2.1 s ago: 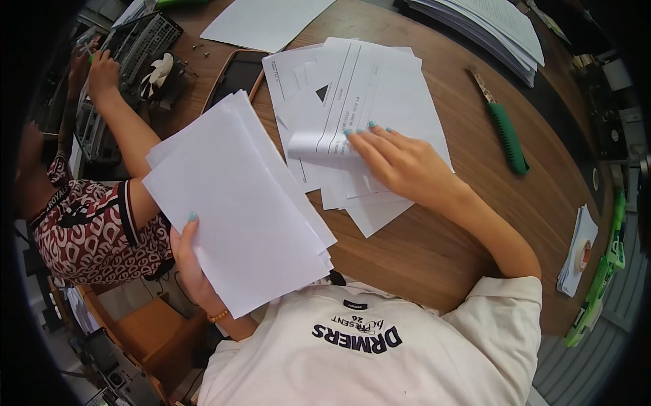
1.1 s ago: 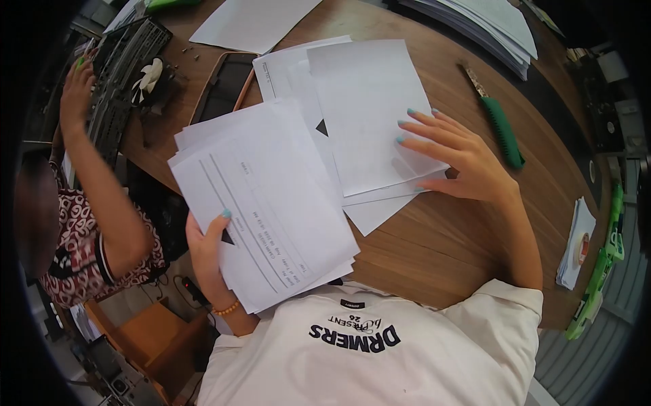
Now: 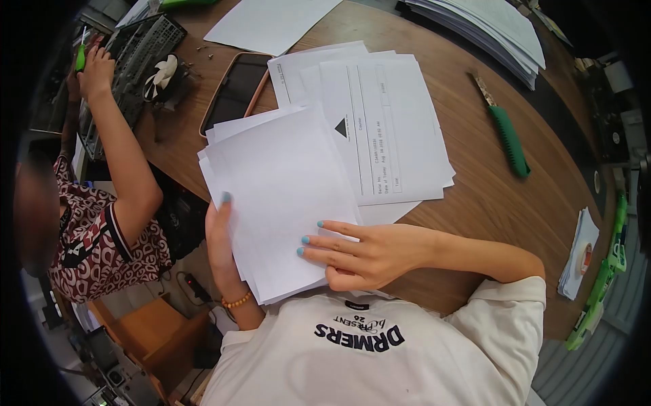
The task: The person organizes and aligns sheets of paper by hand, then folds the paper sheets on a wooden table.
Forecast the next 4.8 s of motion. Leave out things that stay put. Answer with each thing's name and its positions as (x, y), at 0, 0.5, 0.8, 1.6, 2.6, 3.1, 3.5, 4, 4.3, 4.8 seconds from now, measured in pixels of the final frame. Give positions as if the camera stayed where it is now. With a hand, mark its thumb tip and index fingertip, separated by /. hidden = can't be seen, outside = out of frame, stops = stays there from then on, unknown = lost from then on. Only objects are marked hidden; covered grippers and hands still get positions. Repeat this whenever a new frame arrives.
stack of white paper: (282, 201) (263, 200) (271, 200) (291, 199) (242, 192) (288, 194) (300, 192) (295, 185) (274, 194) (291, 197)
blank paper sheet: (285, 203) (263, 200) (271, 200) hidden hidden hidden hidden hidden hidden hidden
printed paper sheet: (381, 130) (383, 133) (388, 124) (299, 199) hidden hidden hidden hidden hidden hidden
printed paper sheet: hidden hidden hidden hidden (418, 148) (301, 190) (307, 180) (291, 162) (266, 183) hidden
blank paper sheet: hidden hidden hidden hidden hidden outside outside outside (322, 95) (288, 186)
left hand: (228, 198)/(236, 184) (212, 206)/(211, 191) (220, 208)/(218, 190) (231, 194)/(241, 180) (197, 212)/(190, 194) (224, 190)/(233, 168) (264, 197)/(248, 168) (253, 200)/(242, 164) (249, 201)/(241, 167) (253, 195)/(243, 175)
right hand: (337, 272)/(348, 265) (412, 200)/(401, 174) (423, 180)/(407, 159) (338, 268)/(315, 253) (505, 156)/(489, 140) (292, 114)/(280, 110) (345, 11)/outside outside (399, 54)/(371, 31) (334, 152)/(337, 123)

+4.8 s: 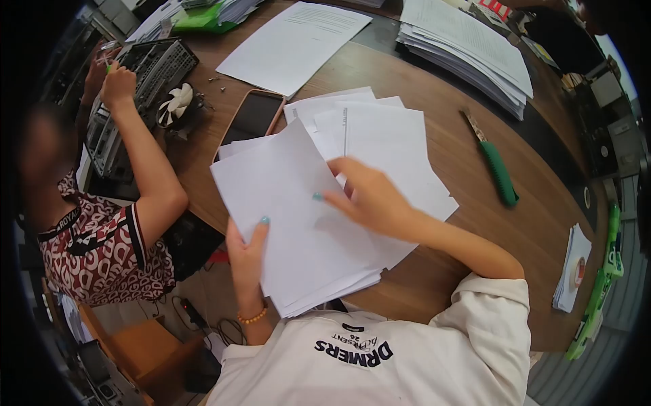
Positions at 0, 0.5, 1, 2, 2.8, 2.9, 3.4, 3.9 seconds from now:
stack of white paper: (295, 225) (285, 235) (307, 227) (305, 225) (307, 227) (309, 229) (309, 224) (298, 220)
blank paper sheet: (295, 213) (289, 237) (309, 230) hidden hidden hidden hidden hidden
paper sheet with header line: (387, 162) (392, 172) (367, 139) (305, 225) hidden hidden hidden hidden
blank paper sheet: hidden hidden (420, 205) (401, 175) (308, 212) (310, 220) (310, 224) hidden
printed paper sheet: hidden hidden hidden hidden (410, 152) (410, 152) (399, 164) (303, 221)
left hand: (261, 221)/(252, 203) (244, 237)/(239, 216) (265, 222)/(263, 200) (266, 220)/(261, 203) (250, 218)/(260, 201) (267, 220)/(261, 202) (274, 223)/(263, 202) (252, 218)/(259, 200)
right hand: (335, 186)/(337, 160) (413, 144)/(411, 109) (404, 130)/(396, 105) (417, 163)/(421, 124) (356, 198)/(347, 180) (347, 204)/(338, 185) (412, 114)/(406, 95) (351, 270)/(342, 266)

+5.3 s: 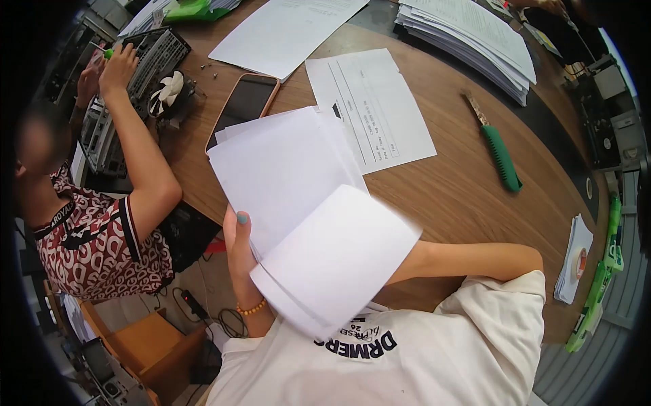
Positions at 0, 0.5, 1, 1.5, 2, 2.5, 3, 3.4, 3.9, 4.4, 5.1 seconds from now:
stack of white paper: (290, 198) (307, 209) (314, 207) (313, 223) (312, 223) (253, 238) (218, 320) (219, 321) (222, 311) (295, 227) (453, 92)
paper sheet with header line: (336, 259) (317, 205) (317, 205) (320, 245) (328, 265) (250, 243) (216, 323) (215, 324) (217, 315) (280, 267) (463, 96)
printed paper sheet: (374, 110) (374, 110) (377, 107) (317, 155) (323, 184) (420, 284) (301, 291) hidden hidden hidden hidden
left hand: (228, 206)/(250, 184) (267, 222)/(257, 183) (275, 208)/(261, 186) (266, 207)/(257, 186) (266, 206)/(257, 185) (211, 264)/(197, 242) (206, 347)/(194, 337) (209, 347)/(199, 338) (209, 339)/(197, 327) (237, 257)/(210, 211) (414, 121)/(411, 105)
right hand: (343, 276)/(319, 259) (316, 228)/(295, 199) (373, 71)/(363, 41) (370, 186)/(342, 191) (371, 211)/(348, 211) (399, 287)/(399, 247) (304, 287)/(303, 280) (264, 253)/(266, 249) (210, 264)/(211, 260) (342, 301)/(350, 265) (463, 138)/(464, 122)

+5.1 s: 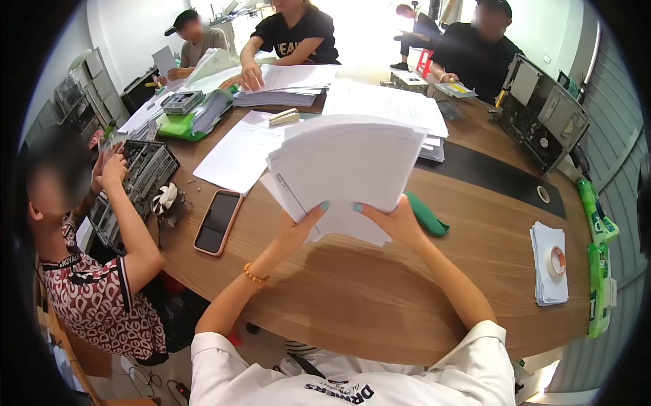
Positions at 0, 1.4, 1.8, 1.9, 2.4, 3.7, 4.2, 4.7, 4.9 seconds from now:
stack of white paper: (346, 178) (448, 280) (476, 259) (488, 217) (429, 222) (414, 220) (409, 219) (410, 220) (421, 195)
paper sheet with header line: (346, 178) (463, 287) (493, 264) (502, 223) (436, 221) hidden hidden hidden hidden
blank paper sheet: hidden hidden hidden hidden hidden (477, 191) (522, 182) hidden hidden
left hand: (323, 206)/(322, 196) (452, 239)/(468, 238) (477, 241)/(482, 238) (473, 243)/(470, 240) (415, 210)/(417, 210) (394, 207)/(393, 202) (392, 203)/(395, 206) (395, 208)/(395, 207) (404, 219)/(398, 195)
right hand: (359, 207)/(359, 196) (491, 251)/(489, 236) (515, 250)/(519, 237) (508, 243)/(507, 235) (463, 229)/(461, 223) (449, 219)/(450, 216) (524, 209)/(523, 208) (460, 227)/(447, 219) (458, 247)/(462, 228)

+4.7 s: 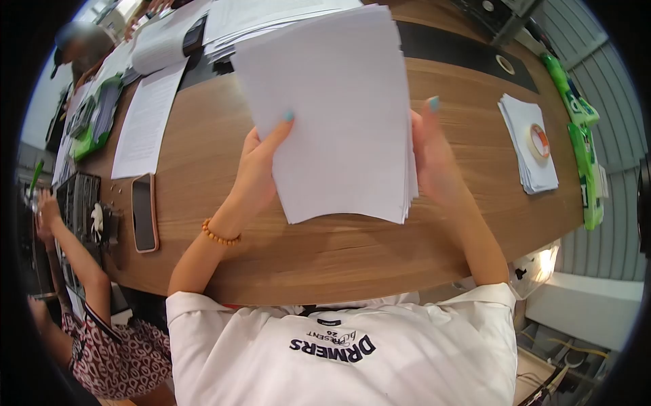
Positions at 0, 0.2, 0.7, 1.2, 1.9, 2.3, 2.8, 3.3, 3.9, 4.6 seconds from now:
stack of white paper: (334, 120) (346, 85) (439, 114) (507, 128) (537, 140) (528, 141) stops
roll of tape: (538, 142) (538, 142) (538, 142) (543, 140) (586, 177) (563, 146) (538, 143) stops
left hand: (291, 116)/(298, 112) (303, 126)/(290, 97) (418, 115)/(409, 110) (498, 110)/(490, 119) (532, 134)/(529, 140) (532, 135)/(523, 141) (511, 103)/(486, 118) (388, 293)/(412, 262) (377, 276)/(388, 251) (384, 274)/(388, 249)
right hand: (393, 114)/(373, 106) (399, 144)/(398, 115) (471, 149)/(462, 139) (538, 128)/(530, 127) (583, 185)/(586, 186) (566, 164)/(571, 161) (551, 168)/(557, 158) (506, 250)/(506, 243) (498, 231)/(498, 225) (538, 257)/(539, 252)

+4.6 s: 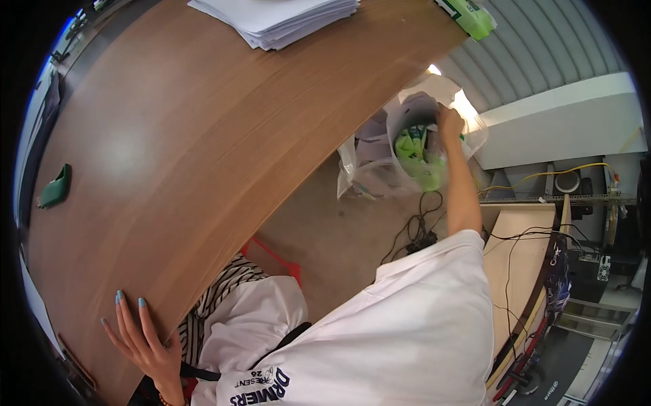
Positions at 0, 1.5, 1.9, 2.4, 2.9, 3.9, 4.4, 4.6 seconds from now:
bundle of printed papers: (412, 117) (408, 113) (487, 139) (428, 130) (62, 269) (62, 289) (66, 284) (67, 282)
left hand: (165, 320)/(136, 300) (156, 318)/(133, 295) (164, 314)/(140, 289) (151, 392)/(82, 335) unknown
right hand: (436, 113)/(434, 106) (428, 100)/(420, 93) (534, 115)/(535, 103) unknown

